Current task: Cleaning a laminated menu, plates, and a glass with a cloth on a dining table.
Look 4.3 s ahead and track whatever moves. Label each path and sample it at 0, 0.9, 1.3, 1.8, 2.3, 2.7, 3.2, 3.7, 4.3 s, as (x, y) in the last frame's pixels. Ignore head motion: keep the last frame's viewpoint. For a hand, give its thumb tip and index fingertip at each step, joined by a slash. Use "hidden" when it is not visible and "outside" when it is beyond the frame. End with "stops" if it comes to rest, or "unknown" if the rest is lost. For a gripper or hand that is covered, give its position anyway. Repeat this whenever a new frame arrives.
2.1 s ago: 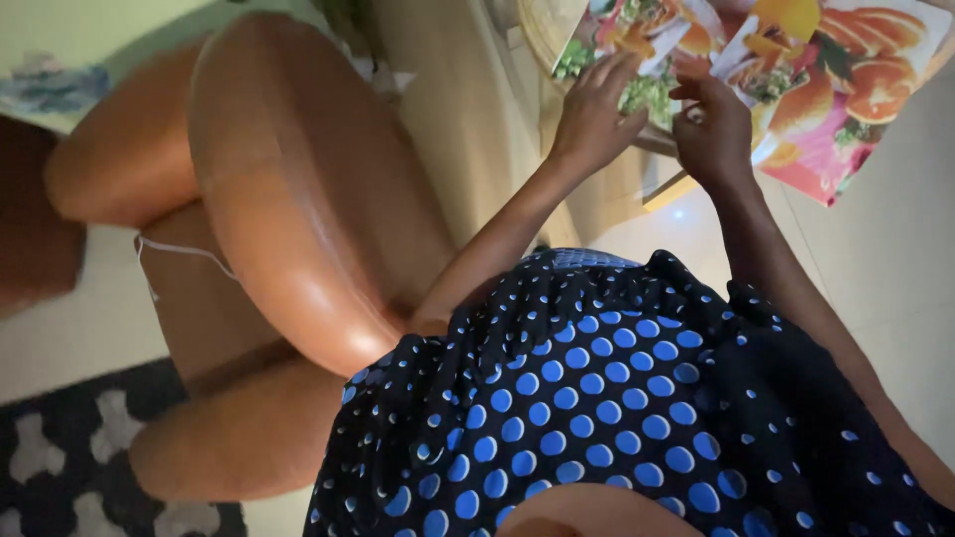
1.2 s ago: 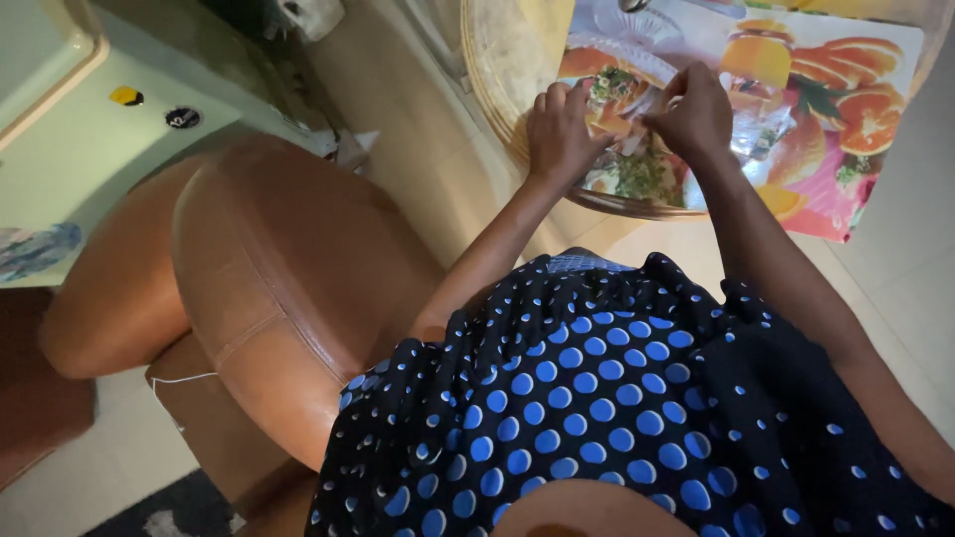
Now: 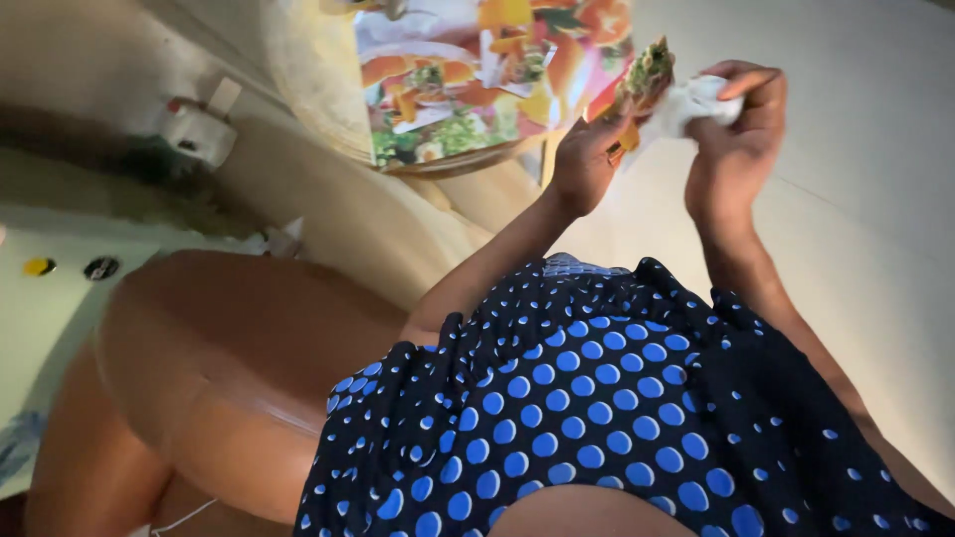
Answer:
small square fruit-print coaster: (637, 98) outside outside outside outside outside outside outside outside
crumpled white tissue: (689, 104) (875, 221) (926, 263) outside outside outside outside outside outside
left hand: (630, 127)/(639, 94) (882, 164)/outside outside (925, 303)/outside outside outside outside outside outside
right hand: (697, 128)/(726, 98) (864, 252)/(894, 208) (885, 288)/(928, 269) (923, 415)/outside outside outside outside outside outside

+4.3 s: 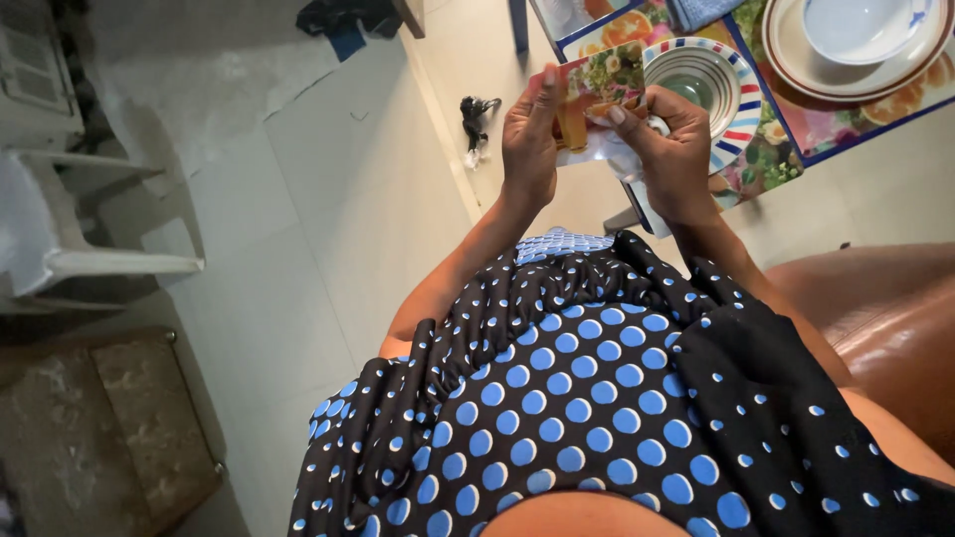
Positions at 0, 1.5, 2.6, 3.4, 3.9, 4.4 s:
small square fruit-print coaster: (595, 101) (694, 71) (665, 6) outside outside outside
crumpled white tissue: (639, 149) (714, 140) (658, 81) (621, 44) (660, 45) (681, 57)
left hand: (544, 78)/(582, 79) (663, 59)/(681, 54) (645, 7)/(655, 3) outside outside outside
right hand: (614, 112)/(614, 117) (706, 95)/(702, 77) (674, 24)/(672, 25) outside outside (701, 7)/(699, 5)

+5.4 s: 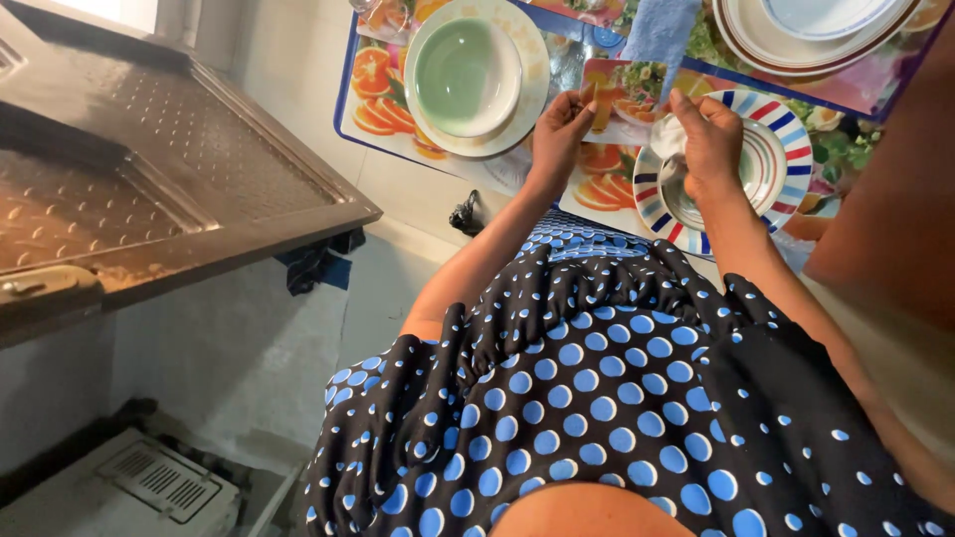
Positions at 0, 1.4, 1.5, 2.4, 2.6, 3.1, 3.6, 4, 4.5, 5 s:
small square fruit-print coaster: (622, 101) (601, 80) (600, 79) (588, 77) (580, 75) (567, 70) (593, 74) (621, 59) (646, 58) (641, 65)
crumpled white tissue: (667, 137) (646, 103) (645, 103) (636, 101) (630, 104) (586, 144) (593, 154) (664, 97) (676, 78) (664, 81)
folded blue cloth: (662, 30) (664, 26) (665, 25) (649, 30) (635, 30) (564, 141) (568, 158) (561, 135) (551, 106) (551, 106)
left hand: (593, 103)/(596, 98) (576, 90)/(579, 86) (576, 89)/(578, 86) (564, 86)/(568, 84) (556, 85)/(559, 82) (542, 83)/(545, 80) (569, 83)/(573, 80) (598, 67)/(598, 64) (611, 67)/(611, 43) (608, 71)/(607, 55)
right hand: (677, 94)/(673, 108) (638, 64)/(684, 39) (639, 66)/(691, 36) (626, 71)/(637, 55) (614, 76)/(619, 57) (563, 126)/(568, 105) (572, 140)/(569, 98) (671, 51)/(661, 57) (657, 74)/(668, 74) (653, 87)/(666, 79)

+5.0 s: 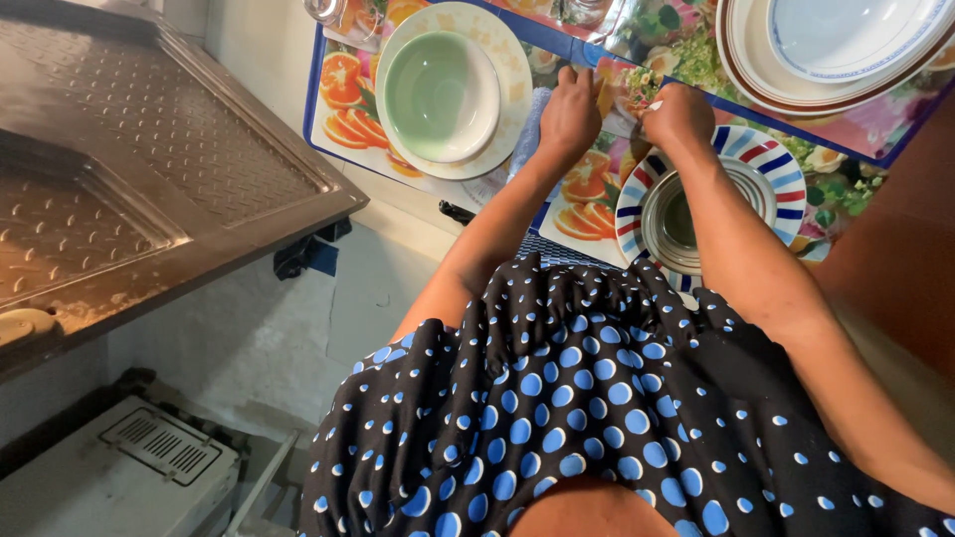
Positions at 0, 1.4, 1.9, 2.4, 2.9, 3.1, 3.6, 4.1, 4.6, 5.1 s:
crumpled white tissue: (652, 109) (574, 170) (564, 195) (606, 149) (665, 102) (655, 102) (664, 92) (664, 93) (659, 83) (652, 94)
folded blue cloth: (530, 131) (548, 134) (553, 152) (560, 171) (547, 184) stops
left hand: (590, 98)/(590, 81) (542, 172)/(532, 132) (528, 182)/(521, 141) (559, 138)/(555, 106) (601, 101)/(592, 54) (603, 104)/(595, 62) (606, 102)/(595, 56) (602, 98)/(595, 59) (598, 92)/(596, 52) (593, 82)/(602, 58)
right hand: (639, 115)/(654, 105) (555, 165)/(578, 150) (551, 183)/(556, 175) (591, 157)/(598, 142) (659, 107)/(666, 86) (649, 105)/(662, 87) (657, 97)/(664, 86) (649, 93)/(657, 90) (648, 82)/(654, 80) (648, 94)/(650, 76)

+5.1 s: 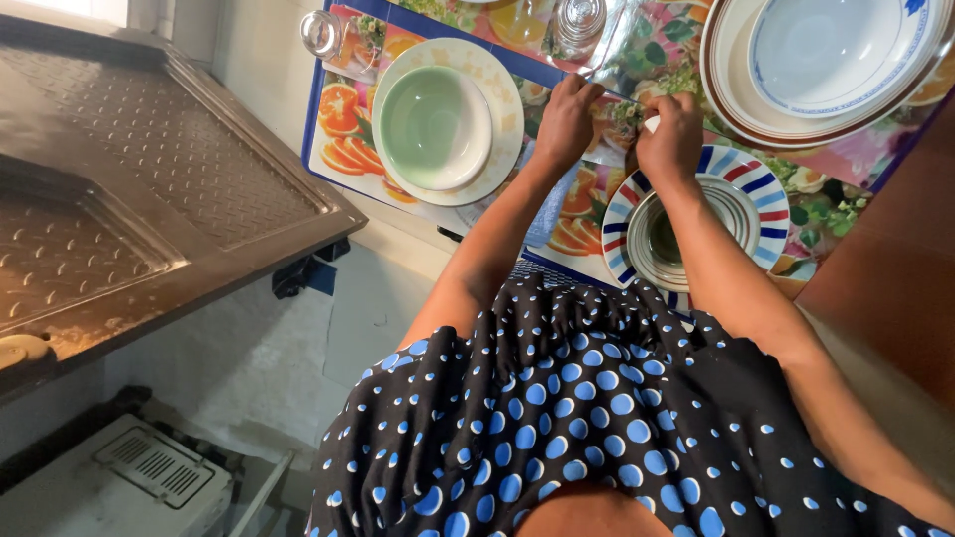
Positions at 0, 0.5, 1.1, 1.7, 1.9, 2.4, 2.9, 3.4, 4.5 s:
crumpled white tissue: (651, 124) hidden hidden (574, 196) (570, 199) (570, 212) (577, 205) (612, 190) (602, 72)
folded blue cloth: (549, 207) (549, 207) (549, 207) (552, 172) (554, 173) (559, 177) (553, 181) (553, 156) (554, 107)
left hand: (593, 111)/(602, 89) (590, 100)/(604, 82) (579, 127)/(588, 105) (543, 199)/(545, 174) (537, 204)/(540, 178) (537, 202)/(535, 168) (555, 185)/(551, 165) (535, 147)/(536, 131) (533, 98)/(529, 90)
right hand: (648, 124)/(649, 106) (596, 175)/(617, 150) (596, 164)/(615, 122) (555, 199)/(580, 170) (552, 199)/(567, 189) (547, 197)/(552, 186) (552, 205)/(554, 180) (580, 192)/(581, 171) (588, 77)/(601, 69)

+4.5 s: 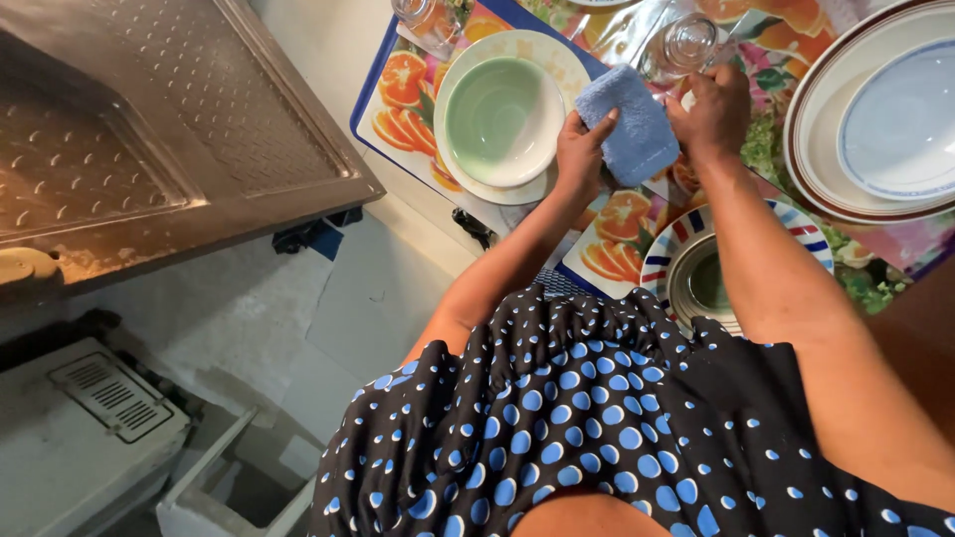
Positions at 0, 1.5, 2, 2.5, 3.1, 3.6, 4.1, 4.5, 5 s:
crumpled white tissue: (686, 101) (674, 143) (593, 175) (583, 166) (586, 189) (617, 193) (612, 166) (609, 180) (606, 200)
folded blue cloth: (628, 125) (629, 99) (623, 97) (623, 97) (623, 97) (629, 97) (603, 82) stops
cream plate with yellow-patterned rim: (513, 116) (513, 116) (506, 123) (504, 124) (492, 148) stops
pale green bowl: (504, 122) (504, 122) (494, 129) (494, 130) (482, 152) stops
left hand: (614, 113)/(609, 102) (615, 144)/(591, 117) (452, 107)/(428, 90) (458, 92)/(425, 89) (453, 114)/(407, 105) (619, 67)/(588, 25) (570, 68)/(557, 38) (591, 96)/(599, 57) (593, 106)/(601, 56)
right hand: (670, 103)/(686, 98) (640, 130)/(651, 125) (584, 162)/(601, 149) (570, 158)/(578, 145) (572, 176)/(581, 160) (637, 145)/(640, 158) (615, 130)/(625, 139) (618, 140)/(610, 107) (600, 152)/(602, 106)

